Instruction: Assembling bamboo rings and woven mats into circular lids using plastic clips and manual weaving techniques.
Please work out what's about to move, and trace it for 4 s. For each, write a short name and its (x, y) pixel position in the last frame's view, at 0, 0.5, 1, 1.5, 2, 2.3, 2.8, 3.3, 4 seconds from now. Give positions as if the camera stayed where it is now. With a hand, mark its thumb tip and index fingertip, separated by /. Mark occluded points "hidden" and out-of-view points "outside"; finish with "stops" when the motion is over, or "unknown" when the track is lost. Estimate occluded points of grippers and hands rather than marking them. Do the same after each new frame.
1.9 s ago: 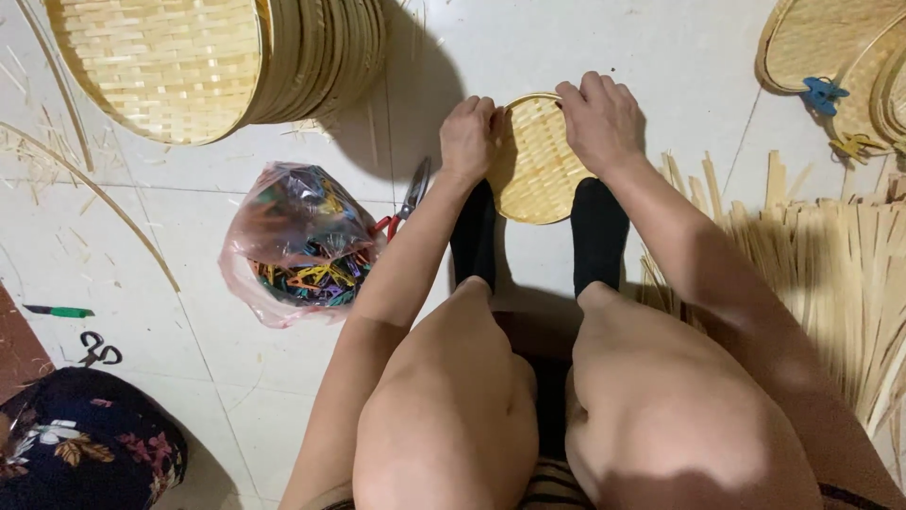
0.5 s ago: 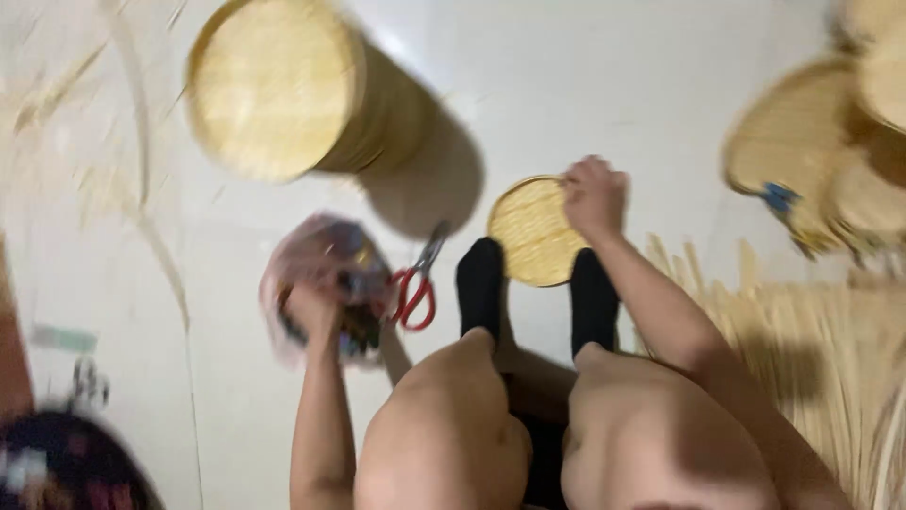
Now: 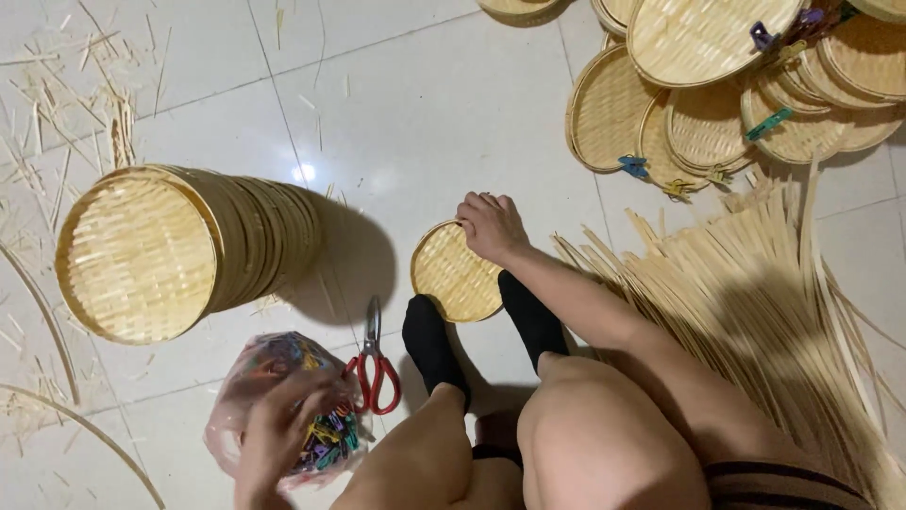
round woven bamboo lid: (462, 271) (465, 284) (456, 292) (477, 249) (463, 247) (464, 245) (452, 259) stops
thin bamboo strip: (442, 224) (454, 212) (467, 200) (480, 187) (458, 204) (451, 197) (435, 215) (438, 232) (433, 227)
left hand: (324, 395)/(331, 378) (443, 240)/(447, 210) (466, 236)/(455, 219) (428, 247)/(419, 238) (410, 258)/(407, 247) (413, 249)/(409, 251) (403, 276)/(400, 275) (406, 270)/(400, 273) (409, 262)/(402, 254)
right hand: (466, 222)/(464, 221) (469, 231)/(462, 224) (476, 234)/(465, 224) (504, 184)/(504, 183) (476, 198)/(466, 190) (468, 191)/(458, 189) (457, 209)/(437, 209) (458, 223)/(431, 214) (453, 222)/(436, 213)

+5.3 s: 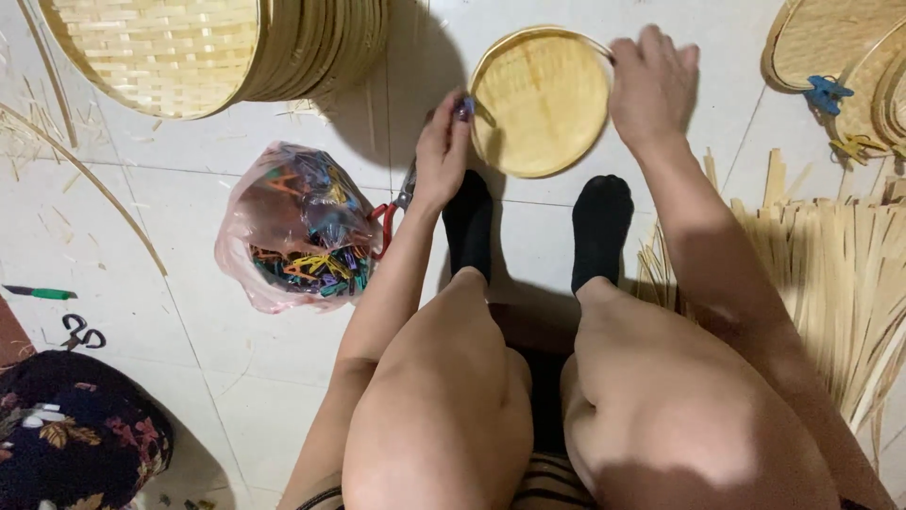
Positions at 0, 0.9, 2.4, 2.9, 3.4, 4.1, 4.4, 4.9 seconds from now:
round woven bamboo lid: (539, 102) (551, 140) (557, 134) (557, 134) (556, 135) (552, 148) stops
purple-blue plastic clip: (466, 108) hidden (411, 82) stops
thin bamboo strip: (589, 41) (601, 83) (636, 139) hidden hidden hidden hidden hidden
thin bamboo strip: hidden hidden hidden hidden hidden (649, 92) (653, 86) (562, 91)
left hand: (464, 120)/(460, 97) (502, 112)/(510, 88) (495, 156)/(509, 150) (209, 140)/(203, 90) (490, 140)/(485, 112) (497, 117)/(497, 105) (500, 118)/(506, 90) (509, 108)/(497, 119)
right hand: (622, 65)/(613, 60) (677, 144)/(679, 142) (744, 122)/(752, 106) unknown

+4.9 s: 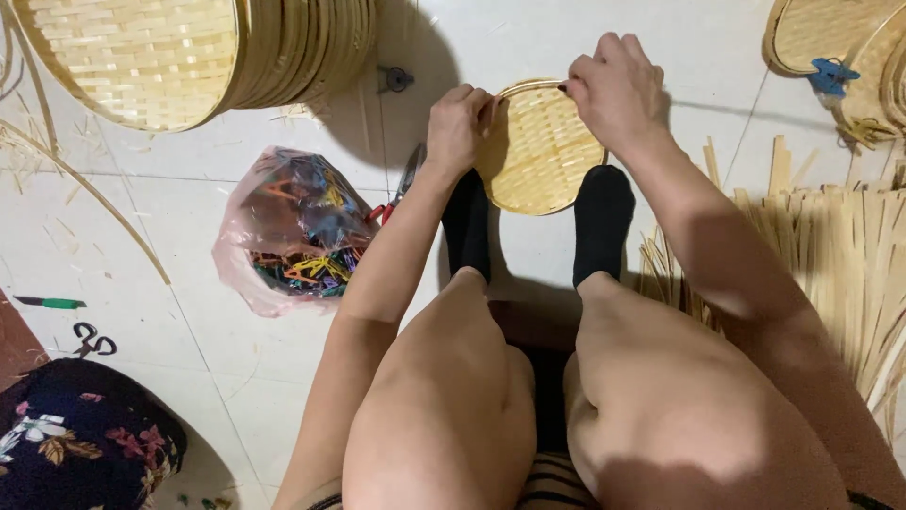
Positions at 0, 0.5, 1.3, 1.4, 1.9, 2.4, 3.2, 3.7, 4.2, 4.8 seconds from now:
round woven bamboo lid: (539, 147) (539, 148) (530, 156) (525, 154) (535, 166) (548, 149) (566, 140) (556, 146) stops
purple-blue plastic clip: (395, 79) (395, 79) (412, 93) (433, 88) hidden hidden (530, 208) stops
thin bamboo strip: (549, 84) (537, 80) (524, 88) (519, 85) (566, 100) (612, 115) (565, 74) (538, 80) (539, 68) (551, 76)
left hand: (495, 102)/(483, 115) (491, 112)/(482, 112) (423, 107)/(418, 76) (447, 103)/(440, 69) (533, 98)/(534, 80) (574, 91)/(558, 79) (500, 143)/(494, 127) (502, 107)/(500, 98) (491, 124)/(499, 90) (497, 100)/(506, 86)
right hand: (566, 85)/(571, 78) (555, 84)/(553, 79) (560, 89)/(555, 92) (558, 88)/(552, 90) (566, 88)/(551, 87) (632, 136)/(628, 119) (591, 71)/(582, 63) (562, 78)/(555, 76) (558, 69)/(567, 54) (601, 96)/(583, 74)

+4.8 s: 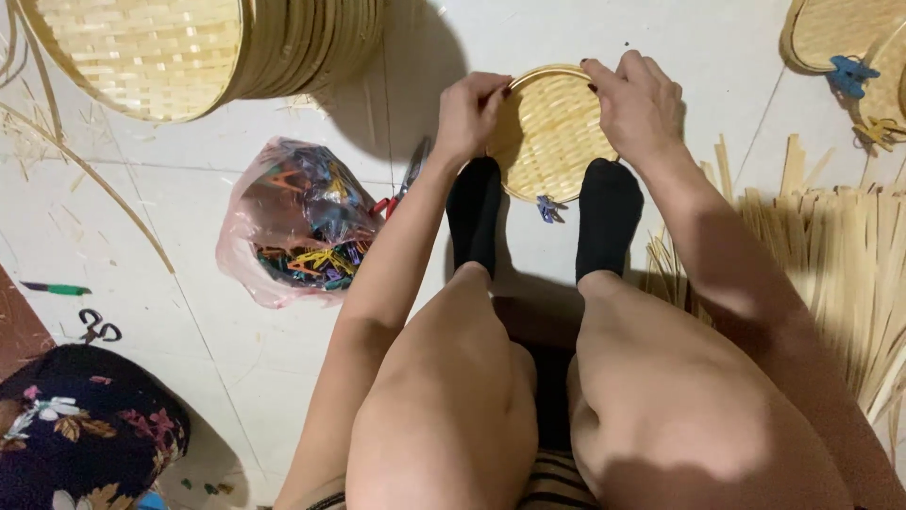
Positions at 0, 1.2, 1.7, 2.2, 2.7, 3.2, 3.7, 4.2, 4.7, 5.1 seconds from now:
round woven bamboo lid: (552, 135) (547, 143) (542, 142) (555, 123) (562, 142) (559, 141) (556, 147) stops
thin bamboo strip: (552, 69) (549, 77) (552, 78) (573, 55) (566, 78) (561, 76) (558, 84) (556, 91) (557, 89) (566, 91)
left hand: (498, 95)/(506, 81) (497, 114)/(505, 96) (524, 75)/(515, 68) (519, 74)/(528, 50) (498, 138)/(515, 83) (514, 111)/(530, 75) (554, 72)/(565, 52) (506, 128)/(508, 104) (505, 128)/(538, 80) (525, 112)/(540, 85)
right hand: (602, 89)/(585, 67) (582, 82)/(590, 84) (581, 83)/(592, 79) (612, 55)/(616, 60) (606, 87)/(598, 70) (598, 89)/(597, 78) (590, 83)/(589, 80) (592, 93)/(593, 92) (592, 101)/(582, 97) (575, 116)/(591, 86)

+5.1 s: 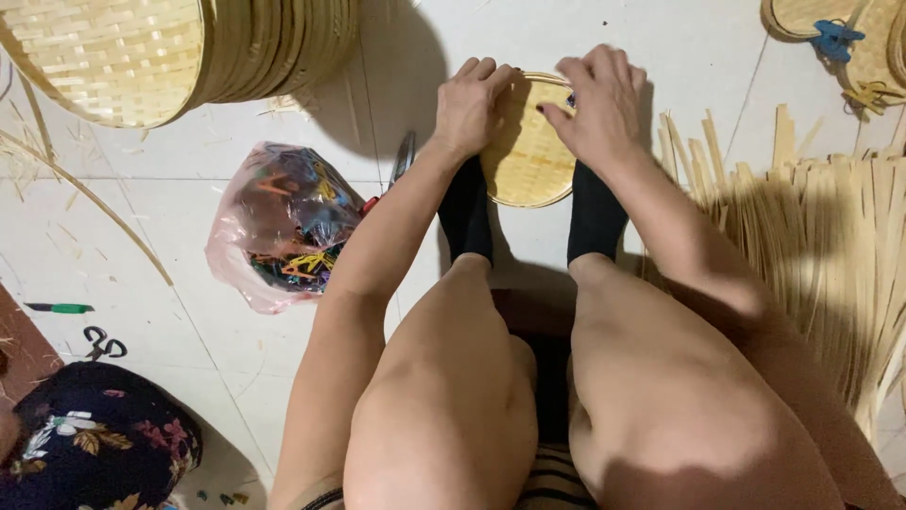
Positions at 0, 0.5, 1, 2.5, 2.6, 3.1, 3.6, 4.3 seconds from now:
round woven bamboo lid: (532, 142) (537, 140) (532, 141) (531, 139) (530, 138) (548, 38) (563, 104) (552, 116)
purple-blue plastic clip: (572, 101) (572, 101) hidden (563, 85) (563, 84) (643, 58) (600, 143) (600, 143)
left hand: (502, 101)/(515, 73) (507, 99)/(513, 79) (507, 99)/(517, 74) (524, 81)/(529, 76) (525, 80)/(530, 75) (472, 82)/(474, 56) (498, 114)/(506, 91) (499, 122)/(520, 90)
right hand: (550, 103)/(565, 70) (572, 115)/(600, 85) (560, 85)/(567, 84) (576, 94)/(565, 81) (579, 94)/(567, 82) (642, 56)/(630, 33) (593, 44)/(583, 39) (595, 72)/(587, 61)

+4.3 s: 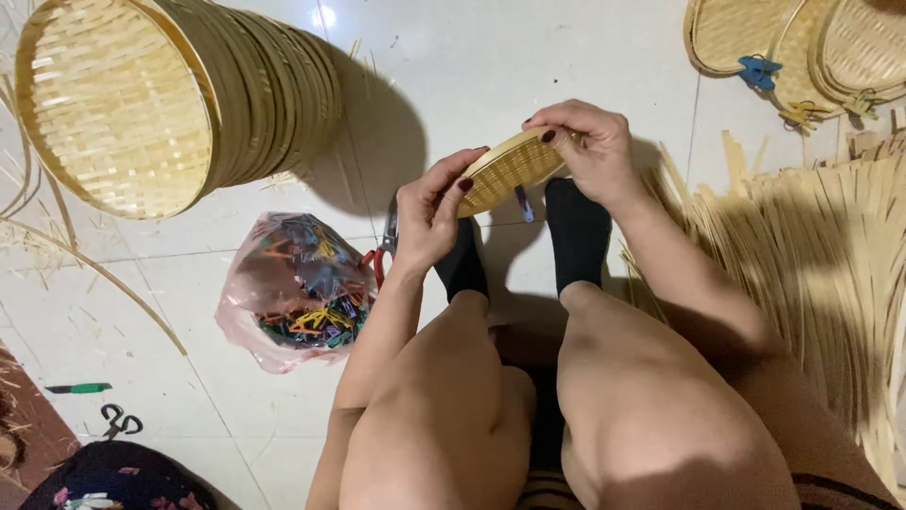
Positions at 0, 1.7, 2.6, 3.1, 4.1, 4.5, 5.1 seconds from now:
round woven bamboo lid: (116, 105) (69, 119) (494, 140) (497, 166) (497, 181) stops
thin bamboo strip: hidden hidden hidden (544, 108) (591, 92) (606, 103) (482, 129)
left hand: (464, 180)/(478, 153) (7, 187)/(37, 175) (430, 161)/(418, 137) (437, 140)/(439, 132) (442, 150)/(444, 151) (446, 155)/(447, 142) (451, 157)/(452, 144)

